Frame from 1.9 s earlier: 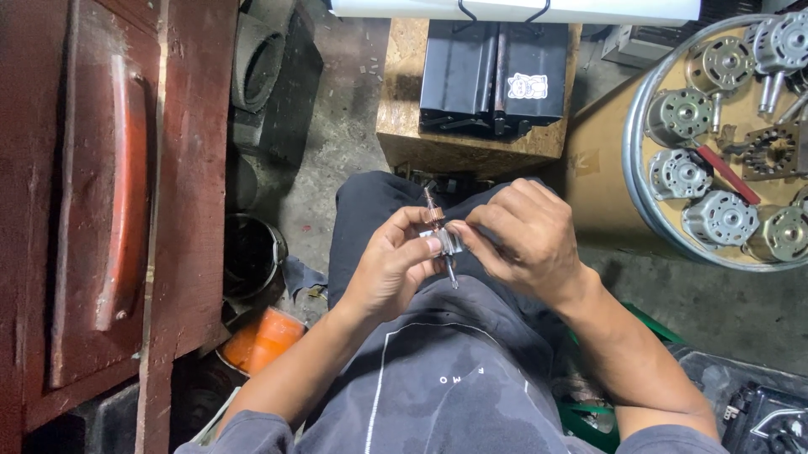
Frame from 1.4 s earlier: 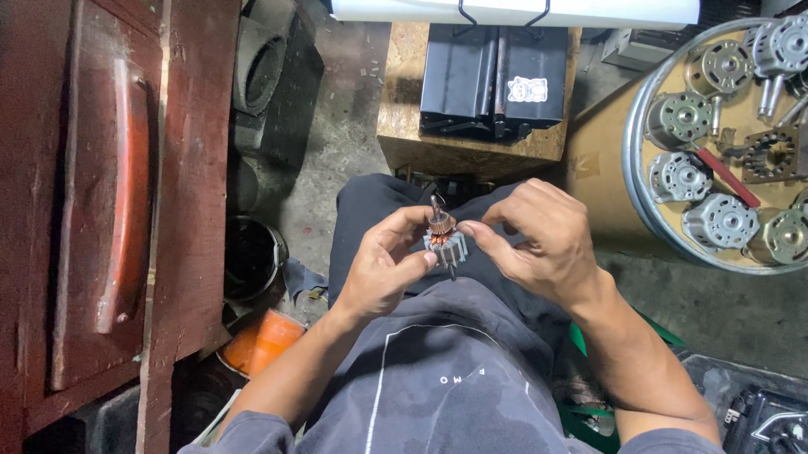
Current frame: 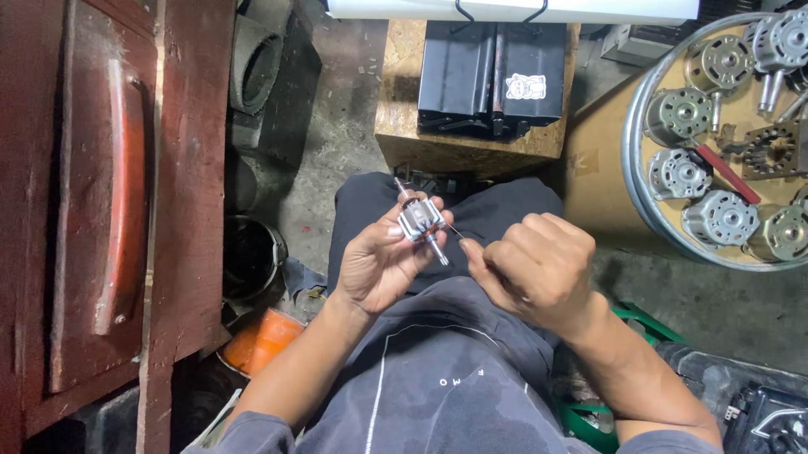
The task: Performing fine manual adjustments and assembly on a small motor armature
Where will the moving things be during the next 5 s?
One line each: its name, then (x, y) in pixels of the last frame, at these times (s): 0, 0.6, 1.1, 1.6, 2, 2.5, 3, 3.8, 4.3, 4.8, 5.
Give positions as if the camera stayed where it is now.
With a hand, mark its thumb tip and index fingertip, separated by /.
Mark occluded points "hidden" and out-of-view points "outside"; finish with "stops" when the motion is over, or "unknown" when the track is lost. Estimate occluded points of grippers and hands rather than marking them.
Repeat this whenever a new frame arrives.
small motor armature: (420, 219) (424, 214) (436, 226) (438, 232) (441, 235) (442, 236) (444, 238) (446, 239) (444, 238) stops
left hand: (403, 233)/(422, 198) (406, 227)/(425, 199) (422, 225)/(431, 222) (432, 225)/(437, 222) (434, 230)/(438, 224) (434, 232)/(440, 225) (438, 237)/(440, 227) (441, 245)/(445, 220) (433, 243)/(445, 216) (432, 233)/(442, 226) (432, 230)/(439, 227)
right hand: (468, 237)/(490, 262) (462, 246)/(483, 264) (450, 231)/(473, 246) (453, 220)/(468, 232) (454, 213)/(474, 224) (455, 215)/(476, 225) (453, 210)/(474, 218) (456, 209)/(477, 218) (460, 208)/(488, 223) stops

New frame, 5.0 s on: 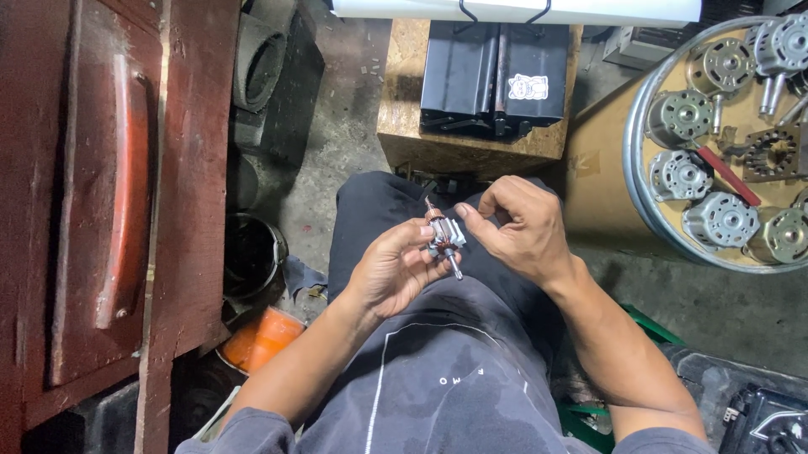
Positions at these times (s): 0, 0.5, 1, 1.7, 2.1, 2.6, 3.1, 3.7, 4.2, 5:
small motor armature: (443, 235) (446, 243) (444, 246) (440, 248) (432, 221) (432, 216) (434, 225) (436, 238) (439, 239) (452, 242)
left hand: (435, 231)/(442, 228) (432, 255)/(444, 217) (435, 265)/(446, 225) (431, 264)/(441, 224) (414, 233)/(432, 201) (412, 226)/(435, 203) (417, 219)/(431, 212) (431, 228)/(431, 226) (441, 238)/(436, 220) (462, 267)/(454, 214)
right hand: (461, 203)/(487, 219) (467, 214)/(494, 233) (467, 222)/(496, 238) (465, 224)/(493, 240) (464, 229)/(478, 240) (464, 243)/(468, 243) (457, 243)/(458, 240) (451, 228)/(452, 224) (455, 220)/(456, 219) (468, 226)/(479, 232)

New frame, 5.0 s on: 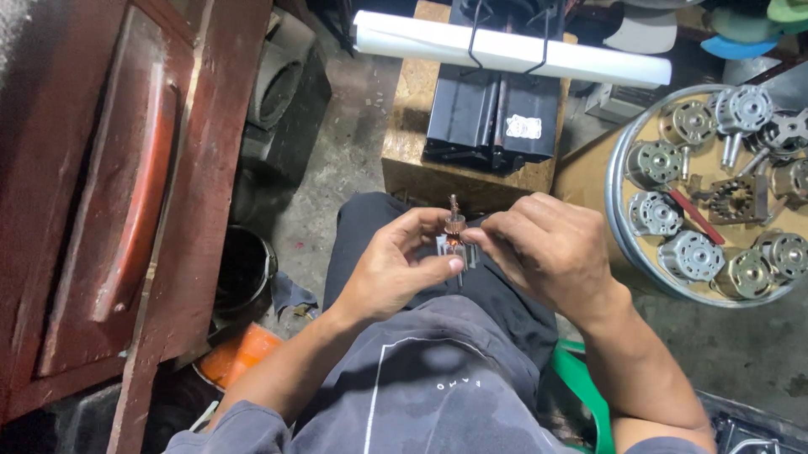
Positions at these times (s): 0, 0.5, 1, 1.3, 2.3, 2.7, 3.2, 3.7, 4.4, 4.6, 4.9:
small motor armature: (456, 245) (449, 242) (446, 246) (445, 248) (429, 219) (438, 238) (440, 242) (445, 244) stops
thin copper wire: hidden hidden (468, 232) (467, 232) (452, 241) hidden hidden hidden hidden hidden hidden
left hand: (465, 267)/(458, 220) (447, 262)/(448, 219) (440, 267)/(448, 227) (439, 269)/(448, 231) (413, 229)/(430, 209) (431, 234)/(433, 227) (442, 242)/(439, 229) (442, 264)/(441, 224) (441, 270)/(449, 234) (441, 272)/(447, 236) (434, 265)/(440, 225)
right hand: (475, 224)/(485, 231) (473, 227)/(509, 240) (477, 223)/(510, 242) (478, 222)/(508, 242) (463, 246)/(476, 260) (454, 240)/(467, 246) (460, 226)/(469, 231) (461, 225)/(480, 233) (472, 226)/(494, 234) (470, 227)/(489, 235) (469, 232)/(485, 245)

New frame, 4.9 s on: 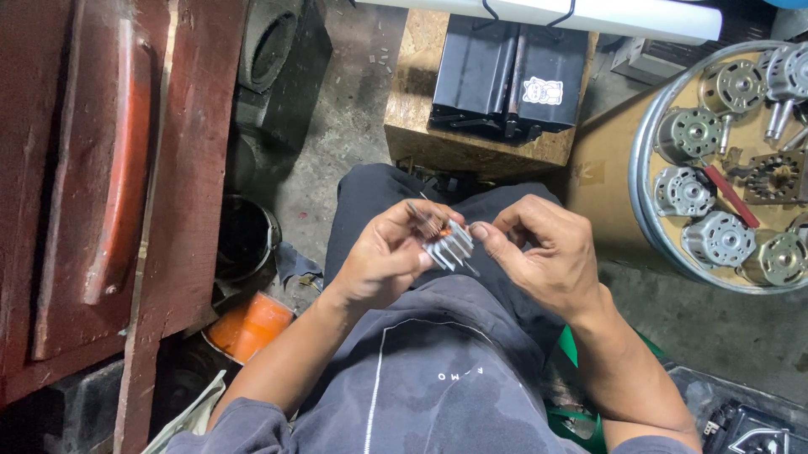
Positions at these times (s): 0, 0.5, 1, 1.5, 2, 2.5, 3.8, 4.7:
small motor armature: (446, 242) (426, 206) (434, 210) (442, 226) (445, 232) (448, 234) (431, 220) (438, 223)
left hand: (436, 261)/(444, 215) (409, 221)/(428, 185) (415, 214)/(430, 195) (439, 223)/(439, 213) (450, 237)/(444, 215) (446, 255)/(445, 213) (415, 235)/(432, 193) (437, 220)/(435, 213)
right hand: (477, 224)/(493, 238) (476, 238)/(491, 248) (471, 238)/(482, 250) (467, 214)/(471, 219) (467, 209)/(474, 213) (471, 214)/(495, 221) (476, 234)/(471, 235) (467, 236)/(458, 228)

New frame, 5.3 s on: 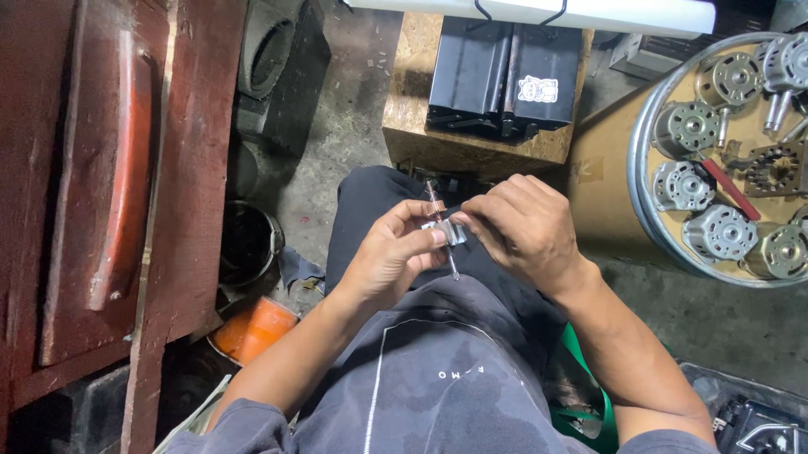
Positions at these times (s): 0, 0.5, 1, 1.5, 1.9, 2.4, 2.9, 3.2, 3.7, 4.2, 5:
small motor armature: (443, 231) (443, 233) (445, 230) (443, 229) (441, 234) (440, 237) (432, 226) (429, 213) (434, 210) (436, 221) (441, 230)
thin copper wire: (454, 208) hidden hidden hidden hidden hidden hidden (458, 229) hidden hidden (451, 210)
left hand: (448, 234)/(441, 213) (448, 247)/(446, 213) (439, 250)/(448, 209) (435, 249)/(445, 208) (433, 251)/(445, 211) (435, 259)/(449, 218) (421, 241)/(435, 200) (414, 228)/(432, 191) (416, 221)/(433, 193) (434, 218)/(436, 214) (447, 238)/(442, 211)
right hand: (461, 210)/(465, 208) (461, 211)/(475, 212) (465, 207)/(483, 215) (467, 207)/(484, 216) (469, 208)/(483, 215) (473, 208)/(486, 218) (473, 218)/(470, 221) (472, 239)/(462, 234) (471, 236)/(462, 237) (462, 227)/(456, 227) (460, 212)/(459, 210)

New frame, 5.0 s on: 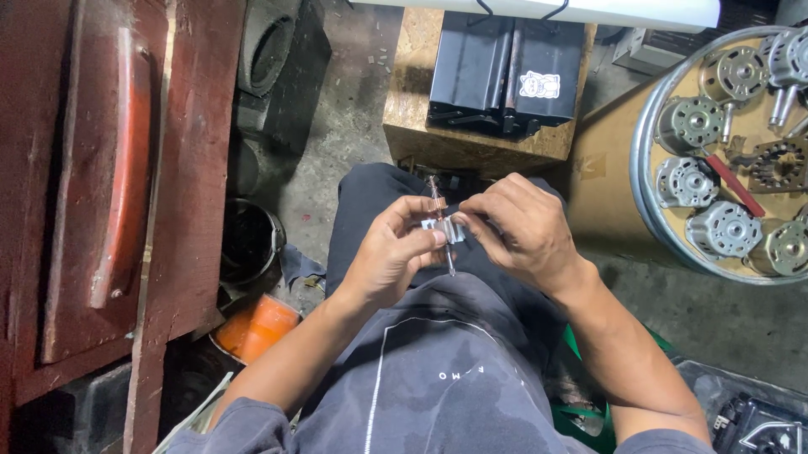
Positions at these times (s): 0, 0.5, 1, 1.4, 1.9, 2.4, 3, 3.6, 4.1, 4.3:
small motor armature: (442, 228) (452, 216) (445, 224) (446, 228) (444, 237) (426, 209) (432, 211) (439, 222) (442, 227) (445, 230)
thin copper wire: (452, 208) (459, 209) (466, 210) (471, 210) (465, 216) (464, 227) hidden hidden (453, 206) hidden
left hand: (448, 237)/(443, 209) (456, 234)/(446, 189) (451, 244)/(444, 202) (440, 250)/(447, 206) (441, 261)/(451, 218) (410, 223)/(429, 187) (422, 214)/(428, 201) (440, 216)/(436, 210) (446, 228)/(440, 214) (450, 238)/(444, 214)
right hand: (461, 210)/(460, 208) (470, 196)/(512, 207) (463, 209)/(472, 213) (484, 202)/(502, 211) (477, 207)/(494, 218) (465, 236)/(479, 246) (460, 232)/(469, 239) (464, 211)/(467, 212) (462, 204)/(469, 206) (458, 202)/(468, 205)

